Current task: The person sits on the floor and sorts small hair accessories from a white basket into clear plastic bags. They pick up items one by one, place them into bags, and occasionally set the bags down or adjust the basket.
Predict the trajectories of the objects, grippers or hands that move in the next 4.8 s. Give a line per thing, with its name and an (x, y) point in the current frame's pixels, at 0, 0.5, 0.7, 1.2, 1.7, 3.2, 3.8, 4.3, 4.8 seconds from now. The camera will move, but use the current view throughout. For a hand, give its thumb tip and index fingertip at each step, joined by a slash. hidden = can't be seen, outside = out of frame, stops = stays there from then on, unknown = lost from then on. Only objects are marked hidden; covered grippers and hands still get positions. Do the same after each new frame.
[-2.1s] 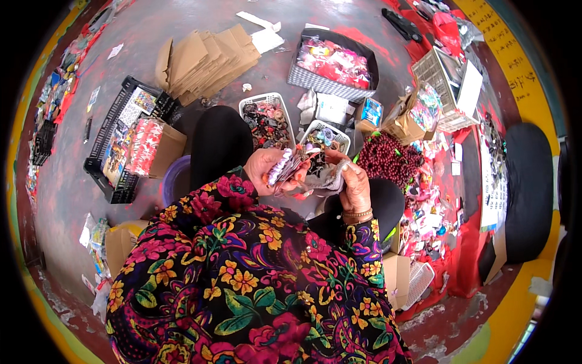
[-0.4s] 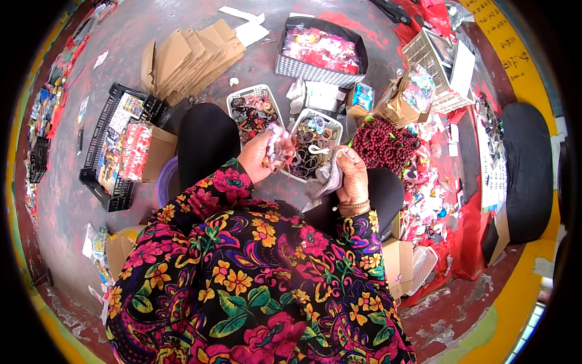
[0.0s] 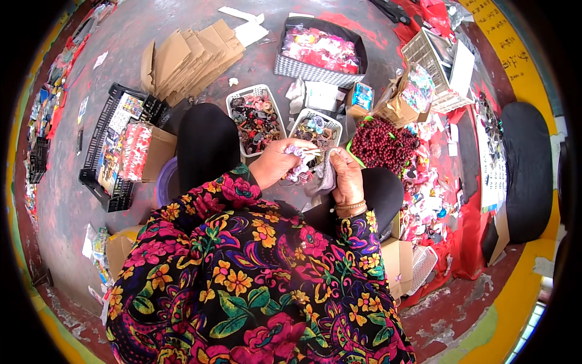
bunch of hair ties with lilac scrunchie: (296, 164) (292, 159) (292, 162) (292, 170) (293, 174) (308, 167) (310, 174) (301, 169) (300, 166)
grey cloth: (326, 177) (326, 177) (326, 178) (323, 178) (323, 179) (320, 177) (319, 182) (317, 172) (314, 173)
white hair tie: (311, 152) (315, 148) (314, 151) (319, 154) (321, 155) (325, 155) (320, 157) (320, 152) (321, 152)
left hand: (307, 156)/(313, 149) (301, 143)/(305, 147) (304, 149)/(306, 153) (305, 158)/(307, 160) (304, 166)/(310, 169) (313, 164)/(319, 157) (312, 172)/(317, 166) (305, 164)/(310, 161) (304, 154)/(311, 150)
right hand: (332, 153)/(329, 151) (326, 159)/(326, 150) (329, 157)/(329, 150) (336, 153)/(335, 149) (340, 151)/(339, 148) (327, 154)/(319, 152) (325, 156)/(316, 154) (315, 160)/(311, 151) (319, 158)/(314, 148)

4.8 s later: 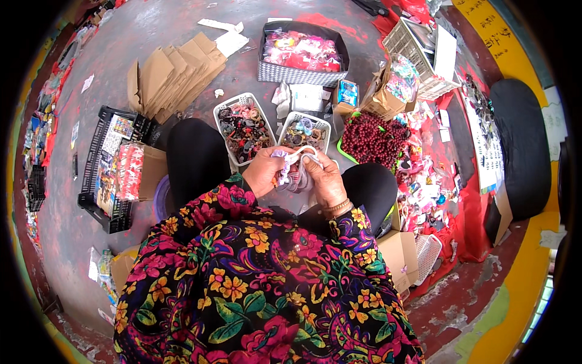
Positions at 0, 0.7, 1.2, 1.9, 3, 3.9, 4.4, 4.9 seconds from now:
bunch of hair ties with lilac scrunchie: (287, 169) (281, 164) (273, 165) (288, 180) (279, 166) (255, 170) (271, 169) (283, 165)
grey cloth: (303, 175) (305, 176) (313, 171) (307, 177) (307, 169) (300, 180) (348, 167) (337, 171)
white hair tie: (306, 153) (300, 147) (288, 155) hidden (294, 162) (284, 170) hidden hidden
left hand: (291, 157)/(297, 153) (288, 147)/(298, 149) (287, 155)/(283, 161) (289, 174)/(292, 170) (289, 160)/(291, 156) (269, 157)/(269, 158) (275, 161)/(279, 163) (288, 151)/(294, 158)
right hand: (305, 160)/(300, 150) (315, 157)/(311, 154) (327, 156)/(319, 142) (301, 170)/(299, 168) (304, 171)/(301, 163) (298, 179)/(296, 175) (376, 151)/(373, 147) (367, 150)/(362, 148)

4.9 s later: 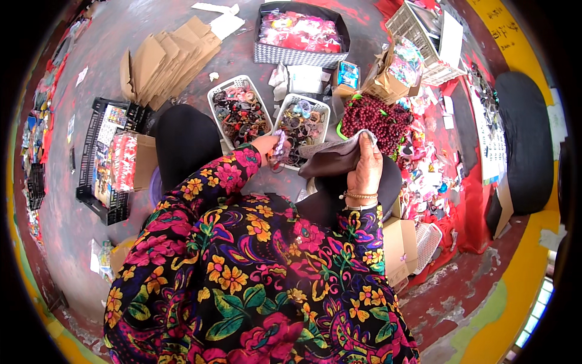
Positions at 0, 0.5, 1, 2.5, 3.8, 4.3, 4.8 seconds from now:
bunch of hair ties with lilac scrunchie: (278, 150) (253, 130) (250, 137) (270, 146) (278, 154) (289, 159) (286, 159)
grey cloth: (334, 157) (320, 152) (305, 152) (327, 150) (322, 155) (316, 151) (315, 153)
left hand: (283, 136)/(290, 142) (254, 102)/(263, 120) (252, 100)/(254, 130) (278, 136)/(286, 129) (293, 140)/(305, 139) (301, 140)/(308, 135) (303, 143)/(305, 144)
right hand: (366, 136)/(361, 134) (339, 136)/(329, 133) (338, 126)/(308, 121) (345, 133)/(343, 128) (345, 133)/(336, 128) (316, 142)/(316, 136) (321, 141)/(318, 140)

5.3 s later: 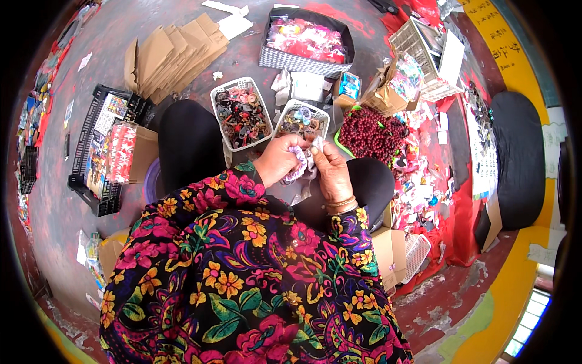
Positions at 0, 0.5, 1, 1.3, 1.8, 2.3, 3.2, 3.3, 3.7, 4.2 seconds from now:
bunch of hair ties with lilac scrunchie: (296, 164) (288, 160) (293, 164) (291, 163) (289, 159) (293, 166) (274, 156) (267, 158) (241, 154) (243, 158)
grey cloth: (312, 160) (317, 168) (318, 163) (318, 173) (318, 171) (319, 162) (332, 158) (334, 147) (388, 153) (327, 142)
brown hair tie: (307, 144) (314, 149) (311, 153) (319, 159) (312, 160) (311, 140) (292, 145) (286, 146) (261, 139) (268, 137)
left hand: (306, 154)/(309, 150) (302, 145)/(307, 144) (307, 151)/(311, 151) (307, 150)/(313, 150) (304, 147)/(306, 149) (307, 154)/(310, 153) (288, 143)/(290, 144) (283, 149)/(285, 149) (261, 143)/(261, 139) (263, 144)/(264, 142)
right hand: (321, 147)/(313, 138) (335, 143)/(322, 141) (323, 148)/(318, 143) (337, 145)/(328, 144) (332, 147)/(324, 147) (322, 146)/(319, 141) (340, 141)/(342, 140) (353, 132)/(355, 133) (451, 141)/(433, 120) (327, 144)/(326, 126)

